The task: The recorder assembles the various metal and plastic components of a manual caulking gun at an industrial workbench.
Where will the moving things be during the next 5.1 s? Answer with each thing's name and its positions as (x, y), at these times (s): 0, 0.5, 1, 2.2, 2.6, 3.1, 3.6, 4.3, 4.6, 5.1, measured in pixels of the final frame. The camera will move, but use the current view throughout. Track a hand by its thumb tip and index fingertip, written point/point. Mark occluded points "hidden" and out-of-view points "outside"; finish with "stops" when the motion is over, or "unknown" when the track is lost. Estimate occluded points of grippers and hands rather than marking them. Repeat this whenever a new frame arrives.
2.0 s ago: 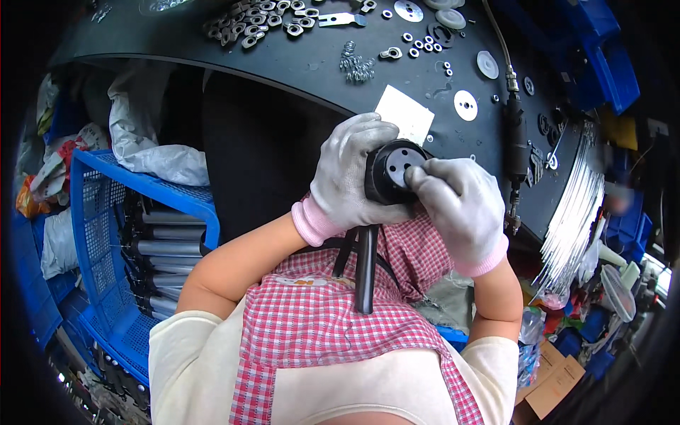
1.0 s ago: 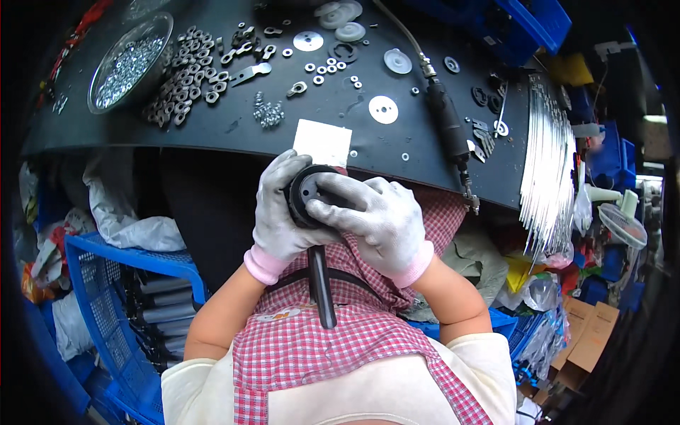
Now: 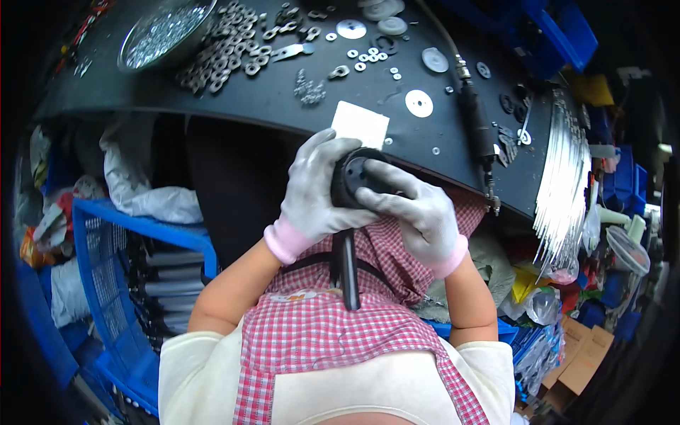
black pneumatic driver with hose: (477, 125) (477, 125) (494, 123) (485, 219) (476, 123) (421, 117) (428, 145) (489, 122) (486, 130) (486, 130)
left hand: (375, 216)/(350, 145) (362, 203)/(353, 146) (364, 198)/(346, 144) (381, 209)/(354, 148) (376, 201)/(355, 145) (379, 196)/(352, 143) (382, 199)/(351, 144) (300, 185)/(297, 159) (334, 196)/(336, 186) (332, 189)/(331, 177)
right hand: (390, 210)/(363, 195) (390, 199)/(369, 183) (487, 117)/(488, 119) (519, 237)/(563, 165) (468, 99)/(459, 61) (415, 125)/(388, 18) (438, 155)/(415, 77) (478, 124)/(499, 115) (420, 178)/(422, 158) (320, 216)/(321, 227)

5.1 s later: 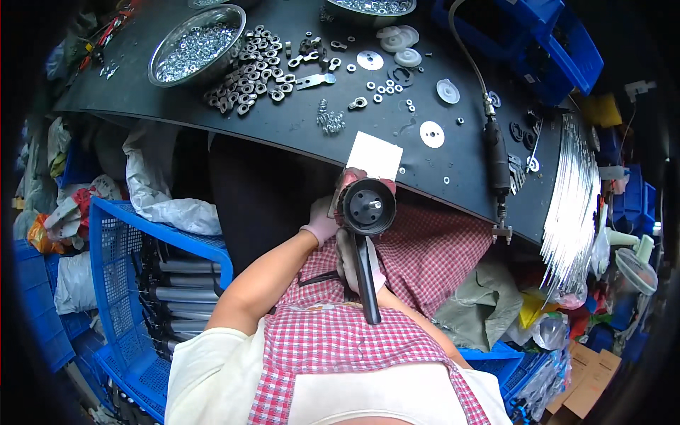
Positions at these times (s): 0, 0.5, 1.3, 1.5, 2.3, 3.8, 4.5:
small steel nut: (377, 99) (377, 99) (384, 200) (386, 200) (379, 197) (372, 207) hidden
left hand: (347, 211)/(348, 200) (329, 191)/(324, 171) (378, 212)/(374, 197) (377, 212)/(372, 198) (383, 225)/(375, 174) (379, 220)/(373, 205) (390, 222)/(384, 215)
right hand: (336, 237)/(336, 248) (387, 107)/(401, 102) (394, 209)/(385, 188) (385, 213)/(385, 189) (429, 212)/(401, 176) (341, 277)/(365, 268) outside

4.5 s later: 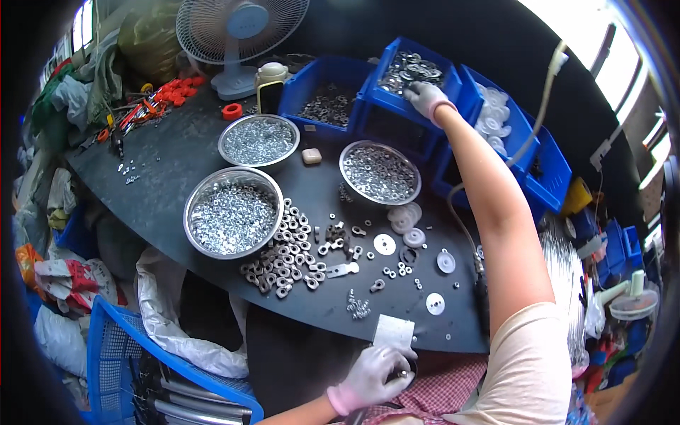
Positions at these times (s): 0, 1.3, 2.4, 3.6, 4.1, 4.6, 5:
black caulking gun frame with plunger rod: (391, 382) (400, 386) (399, 387) (399, 384) (388, 388) (383, 370) (382, 368)
handful of round metal discs: hidden hidden hidden (405, 73) (412, 106) (443, 256) (428, 280)
left hand: (408, 374)/(403, 371) (411, 381)/(404, 374) (409, 381)/(403, 375) (411, 381)/(404, 375) (406, 367)/(402, 365) (399, 359)/(395, 360) (399, 358)/(394, 357)
right hand: (405, 91)/(411, 88) (380, 81)/(401, 69) (379, 80)/(383, 72) (398, 75)/(395, 70) (412, 93)/(413, 96) (445, 255)/(446, 246) (440, 282)/(434, 271)

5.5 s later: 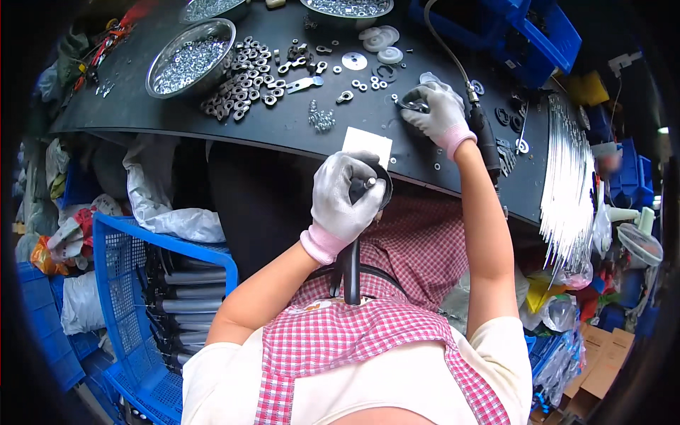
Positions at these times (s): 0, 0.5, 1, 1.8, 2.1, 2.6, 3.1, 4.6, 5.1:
small steel nut: (362, 87) (362, 87) (362, 87) (362, 87) (362, 87) (362, 87) (374, 142) (378, 179) (378, 177)
white plastic piston disc: (390, 55) (390, 55) (390, 55) (396, 50) (379, 173) (372, 185) (377, 185) (380, 178) (376, 179)
left hand: (375, 186)/(368, 181) (377, 185)/(368, 179) (396, 225)/(355, 138) (394, 198)/(369, 171) (399, 197)/(371, 160) (392, 205)/(371, 164) (393, 202)/(369, 162) (386, 210)/(353, 139) (382, 211)/(350, 140)
right hand: (407, 115)/(410, 102) (409, 117)/(412, 103) (384, 196)/(373, 173) (401, 55)/(409, 53) (396, 188)/(393, 181) (397, 112)/(394, 99) (379, 143)/(376, 131) (395, 174)/(386, 152) (391, 191)/(389, 140)

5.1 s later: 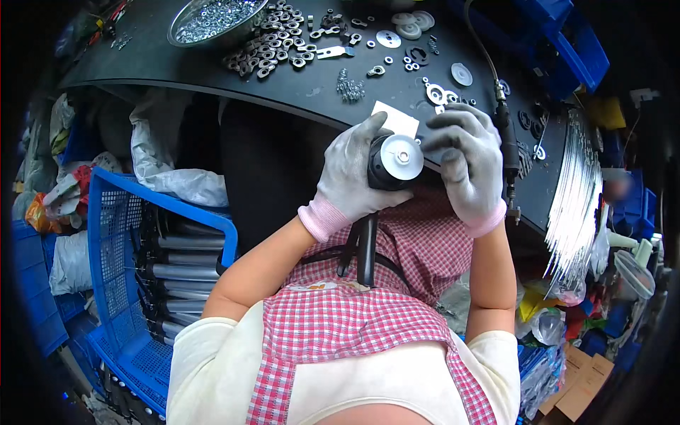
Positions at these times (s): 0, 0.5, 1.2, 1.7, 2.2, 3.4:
black caulking gun frame with plunger rod: (381, 183) (382, 182) (547, 325) (588, 264) (454, 184) (400, 207)
white plastic piston disc: (402, 157) (400, 154) (594, 349) (625, 272) (659, 139) (549, 211)
left hand: (401, 192)/(380, 114) (402, 192)/(381, 112) (407, 258)/(421, 239) (398, 252)/(386, 255) (421, 212)/(411, 222) (398, 223)/(369, 220)
right hand: (424, 168)/(423, 119) (451, 154)/(443, 151) (517, 320)/(515, 305) (553, 255)/(557, 257) (430, 237)/(454, 223) (410, 305)/(414, 303)

